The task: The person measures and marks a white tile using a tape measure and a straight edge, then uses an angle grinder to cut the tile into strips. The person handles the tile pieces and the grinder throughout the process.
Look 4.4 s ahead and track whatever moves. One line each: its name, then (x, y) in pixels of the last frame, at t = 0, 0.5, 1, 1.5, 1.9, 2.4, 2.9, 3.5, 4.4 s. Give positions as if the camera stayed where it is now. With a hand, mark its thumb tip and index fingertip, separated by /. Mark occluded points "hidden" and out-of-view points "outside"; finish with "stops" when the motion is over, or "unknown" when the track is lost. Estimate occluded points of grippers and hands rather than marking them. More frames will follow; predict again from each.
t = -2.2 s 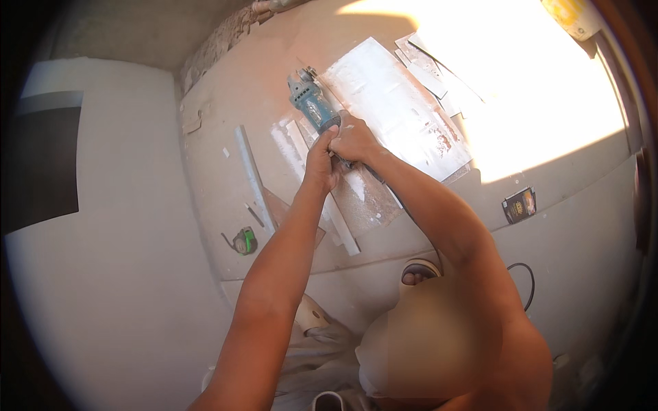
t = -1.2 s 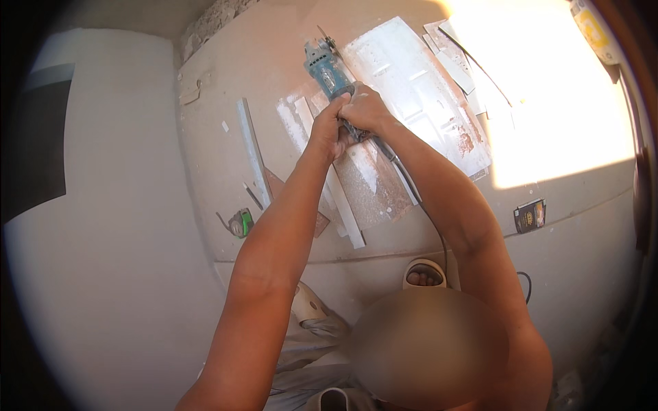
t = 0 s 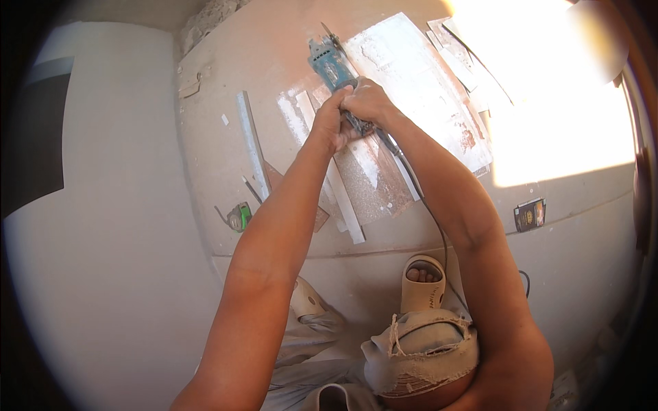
teal angle grinder: (334, 71) (339, 79) (345, 84) (351, 95) (353, 101) (360, 109) (365, 119) (374, 134) (384, 152)
left hand: (348, 87)/(358, 92) (353, 96)/(362, 101) (361, 104)/(368, 111) (369, 119)/(375, 122) (374, 127)/(378, 128) (378, 136)/(385, 138) (384, 146)/(390, 147) (392, 162)/(399, 163) (401, 182)/(406, 179)
right hand: (344, 100)/(357, 92) (349, 107)/(362, 99) (355, 118)/(368, 107) (364, 129)/(375, 117) (369, 137)/(380, 123) (376, 145)/(386, 132) (382, 155)/(391, 139) (388, 169)/(400, 149) (400, 191)/(408, 172)

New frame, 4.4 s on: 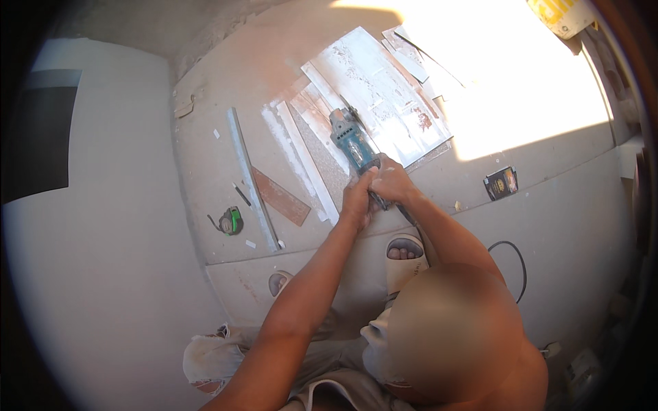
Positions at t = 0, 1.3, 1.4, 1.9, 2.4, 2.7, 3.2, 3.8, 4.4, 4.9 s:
teal angle grinder: (354, 146) (370, 172) (370, 172) (375, 178) (380, 187) (382, 190) (385, 195) (389, 202) (433, 140) (443, 145)
left hand: (371, 168)/(377, 168) (387, 197)/(392, 194) (387, 198)/(392, 195) (393, 205)/(397, 200) (398, 212)/(404, 210) (398, 216)/(404, 212) (403, 220)/(409, 218) (407, 231)/(409, 225) (432, 235)/(426, 217) (428, 229)/(414, 218)
right hand: (372, 178)/(378, 163) (388, 206)/(390, 188) (388, 207)/(391, 188) (393, 214)/(398, 196) (398, 222)/(403, 202) (399, 225)/(404, 205) (402, 231)/(408, 211) (405, 238)/(409, 220) (423, 181)/(437, 163) (430, 185)/(445, 167)

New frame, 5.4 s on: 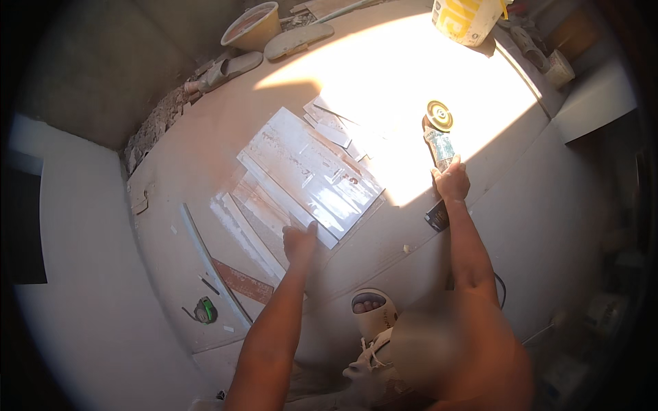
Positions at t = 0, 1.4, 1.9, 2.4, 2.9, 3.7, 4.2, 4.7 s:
narrow white tile strip: (285, 200) (271, 218) (246, 224) (233, 211) (260, 229) (247, 244) (259, 245) (251, 242)
left hand: (313, 224)/(293, 230) (307, 247)/(299, 249) (276, 228)/(285, 229) (257, 201)/(267, 207) (298, 237)/(306, 241) (300, 274)/(284, 283) (295, 279)/(280, 285) (280, 262)/(272, 268)

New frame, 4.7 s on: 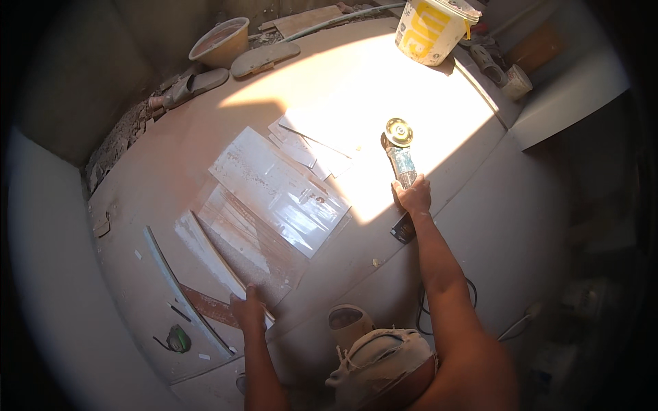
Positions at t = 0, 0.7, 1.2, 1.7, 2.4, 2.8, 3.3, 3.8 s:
narrow white tile strip: (223, 266) (206, 376) (208, 367) (439, 362) (519, 410) outside outside outside
narrow white tile strip: (220, 268) outside outside outside hidden hidden hidden hidden
left hand: (250, 285)/(241, 292) outside (150, 390)/(150, 386) (394, 402)/(391, 385) outside outside/(536, 408) outside outside
right hand: (395, 184)/(420, 177) outside outside outside unknown

